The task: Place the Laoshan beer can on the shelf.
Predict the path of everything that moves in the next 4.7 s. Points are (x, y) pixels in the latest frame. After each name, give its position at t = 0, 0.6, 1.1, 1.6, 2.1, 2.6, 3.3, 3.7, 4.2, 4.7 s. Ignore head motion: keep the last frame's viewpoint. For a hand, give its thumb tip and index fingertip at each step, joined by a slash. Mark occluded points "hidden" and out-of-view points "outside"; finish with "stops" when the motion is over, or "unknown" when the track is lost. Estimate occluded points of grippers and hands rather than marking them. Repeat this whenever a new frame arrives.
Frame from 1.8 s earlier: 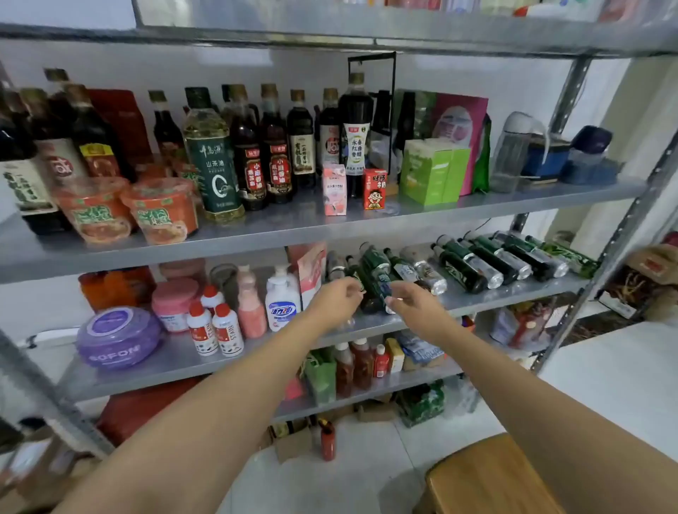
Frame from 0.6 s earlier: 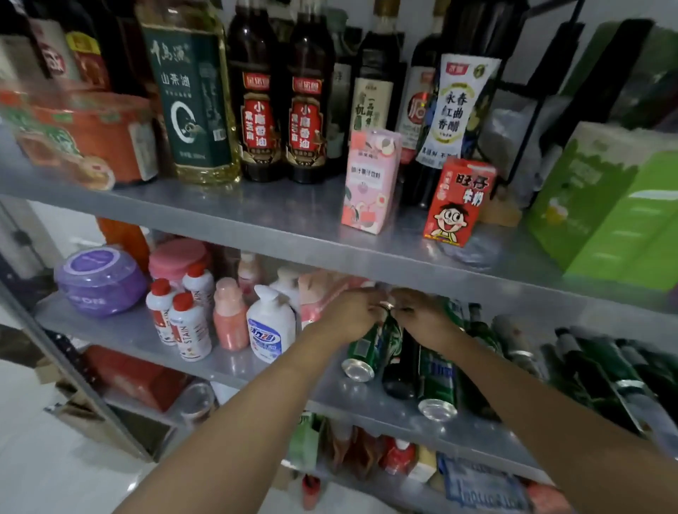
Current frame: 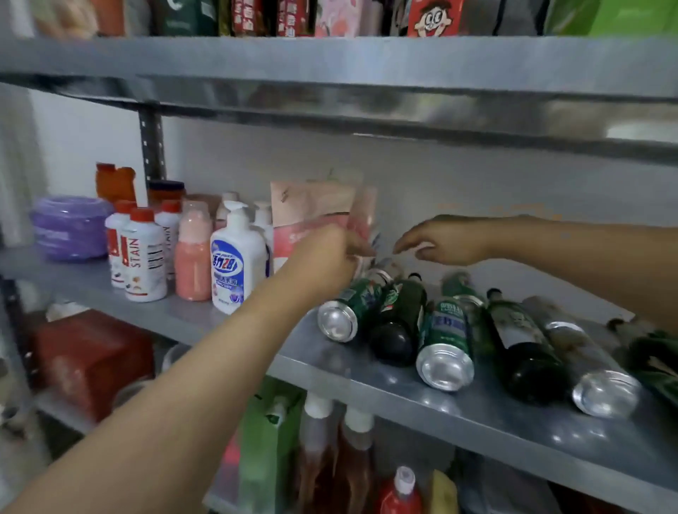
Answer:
silver Yanjing beer can: (386, 271) (386, 271) (386, 271) (397, 267) (401, 259) (401, 265) (401, 268) (400, 276) stops
left hand: (347, 261)/(371, 249) (383, 248)/(381, 255) (392, 264)/(374, 251) (398, 273)/(371, 268) (405, 280)/(386, 269) (399, 274)/(386, 268) (380, 268)/(382, 269) (382, 253)/(373, 254) (365, 285)/(349, 281) (392, 321)/(352, 283)
right hand: (417, 252)/(394, 248) (425, 245)/(415, 241) (401, 248)/(404, 241) (394, 258)/(389, 257) (391, 245)/(388, 232) (386, 249)/(391, 245) (382, 251)/(401, 251) (391, 221)/(405, 224) (404, 215)/(403, 251) (401, 213)/(396, 251)

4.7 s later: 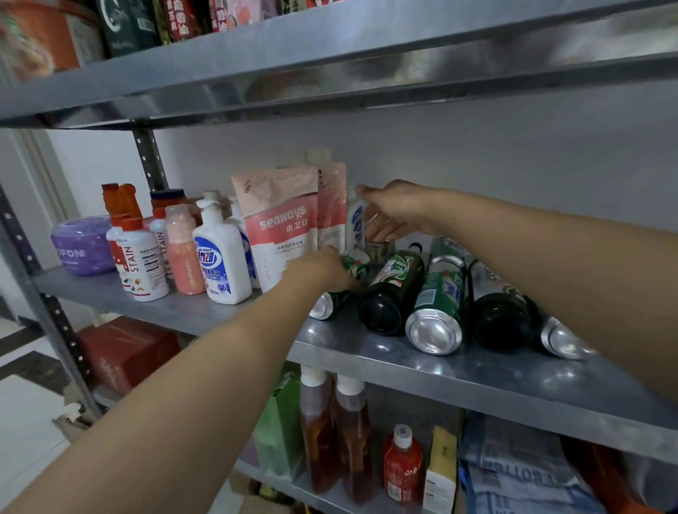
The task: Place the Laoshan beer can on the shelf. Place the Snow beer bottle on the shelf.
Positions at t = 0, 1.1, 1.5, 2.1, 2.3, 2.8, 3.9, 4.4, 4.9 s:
green Laoshan beer can: (339, 286) (345, 225) (335, 236) (327, 246) (327, 246) (325, 246) (326, 240) stops
green Snow beer bottle: (391, 289) (391, 289) (391, 289) (391, 289) (391, 289) (391, 289) (389, 292) (390, 293) (391, 265)
left hand: (366, 290)/(330, 259) (361, 244)/(346, 221) (352, 256)/(337, 233) (341, 264)/(330, 239) (342, 264)/(328, 241) (341, 266)/(323, 246) (418, 264)/(392, 263) (430, 267)/(390, 261) (417, 242)/(389, 249)
right hand: (356, 185)/(362, 223) (322, 210)/(338, 200) (319, 218)/(328, 207) (307, 230)/(315, 215) (306, 231)/(316, 215) (306, 231)/(315, 215) (431, 236)/(414, 217) (431, 238)/(417, 223) (415, 216)/(420, 210)

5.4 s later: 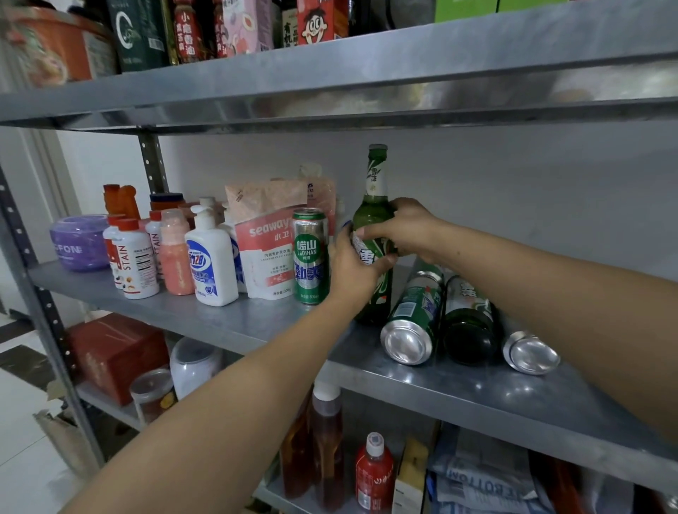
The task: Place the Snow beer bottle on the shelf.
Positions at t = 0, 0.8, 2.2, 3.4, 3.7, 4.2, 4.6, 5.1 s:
green Snow beer bottle: (373, 244) (373, 241) (370, 218) stops
green Laoshan beer can: (429, 269) (429, 269) (429, 269) (442, 252) (445, 247) (453, 214) (440, 227) (437, 235)
left hand: (395, 258)/(359, 228) (387, 295)/(356, 268) (430, 246)/(420, 246) (448, 266)/(422, 258) (443, 267)/(425, 259) (454, 233)/(429, 212) (445, 239)/(419, 222) (437, 257)/(414, 239)
right hand: (356, 235)/(370, 222) (358, 235)/(370, 219) (428, 217)/(448, 219) (422, 227)/(437, 238) (426, 228)/(439, 239) (430, 207)/(443, 212) (415, 223)/(426, 215) (413, 233)/(425, 226)

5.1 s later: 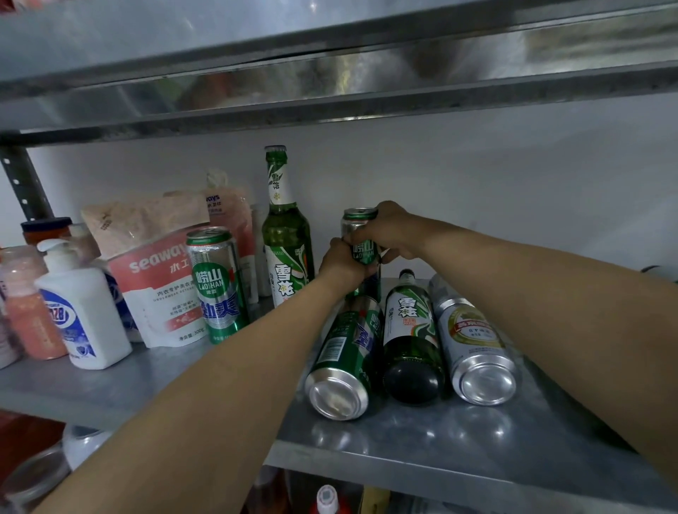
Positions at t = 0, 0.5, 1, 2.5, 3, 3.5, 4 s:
green Laoshan beer can: (345, 357) (345, 357) (345, 357) (324, 338) (323, 286) (319, 299) (325, 305)
left hand: (375, 267)/(349, 248) (380, 271)/(353, 254) (373, 267)/(346, 251) (357, 336)/(325, 314) (345, 295)/(301, 255) (343, 313)/(301, 269) (348, 318)/(307, 277)
right hand: (344, 244)/(358, 233) (340, 245)/(357, 234) (368, 222)/(382, 223) (349, 254)/(362, 243) (296, 263)/(323, 249) (290, 276)/(318, 250) (299, 286)/(321, 256)

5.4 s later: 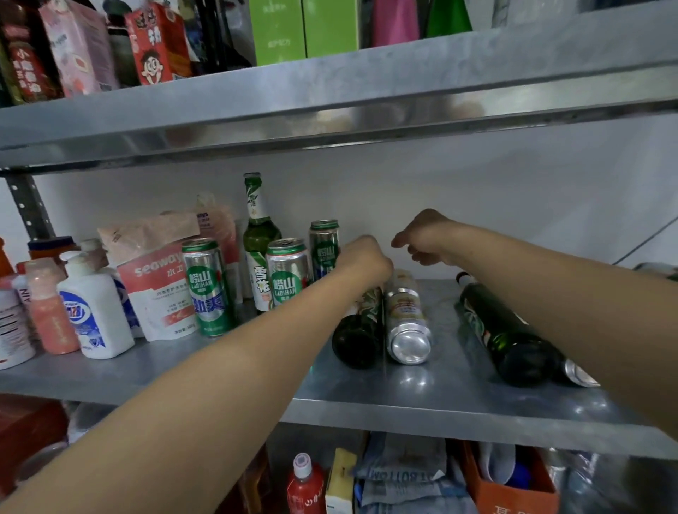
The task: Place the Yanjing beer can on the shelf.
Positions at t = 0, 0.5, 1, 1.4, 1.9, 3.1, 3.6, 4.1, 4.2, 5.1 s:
silver Yanjing beer can: (402, 283) (402, 282) (411, 277) (444, 279) (441, 285) (435, 272) stops
silver Yanjing beer can: (407, 326) (407, 326) (407, 326) (407, 326) (407, 326) (407, 326) (410, 329) (413, 328) (422, 306) (448, 310)
left hand: (383, 263)/(371, 254) (403, 274)/(393, 268) (423, 263)/(402, 263) (461, 275)/(438, 266) (450, 275)/(438, 267) (385, 283)/(386, 263) (376, 295)/(383, 268) (398, 311)/(384, 266) (425, 311)/(399, 279) (472, 325)/(445, 309)
right hand: (390, 247)/(403, 246) (405, 285)/(402, 275) (404, 268)/(410, 265) (434, 259)/(444, 260) (433, 267)/(436, 262) (399, 297)/(427, 286) (387, 315)/(407, 317) (394, 309)/(408, 308) (402, 292)/(419, 281) (424, 301)/(446, 287)

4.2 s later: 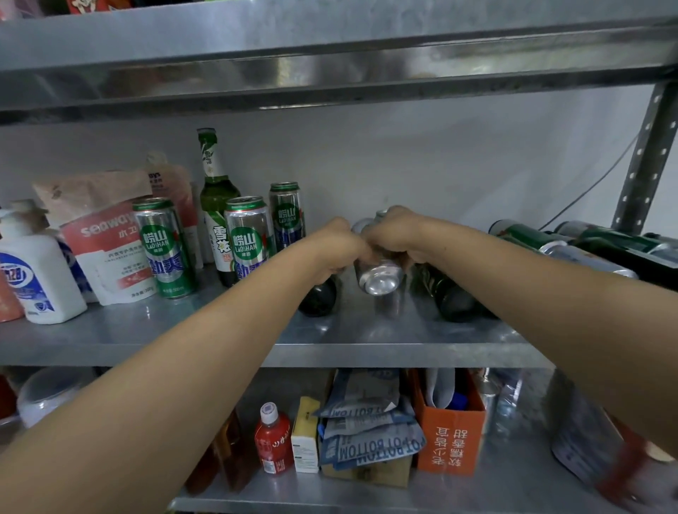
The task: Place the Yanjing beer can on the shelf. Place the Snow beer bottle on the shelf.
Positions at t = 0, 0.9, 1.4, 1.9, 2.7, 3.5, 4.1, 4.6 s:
silver Yanjing beer can: (377, 260) (400, 263) (402, 265) stops
green Snow beer bottle: (319, 296) (319, 296) (319, 296) (326, 277) (333, 201) stops
left hand: (378, 261)/(356, 235) (420, 273)/(398, 262) (406, 273)/(390, 248) (345, 259)/(325, 252) (355, 221)/(315, 196) (351, 232)/(320, 212) (351, 237)/(337, 215) (433, 223)/(436, 213)
right hand: (358, 245)/(374, 235) (377, 252)/(398, 240) (378, 242)/(399, 226) (309, 201)/(331, 203) (316, 177)/(330, 173) (310, 177)/(325, 170) (403, 174)/(426, 174) (449, 188)/(467, 187)

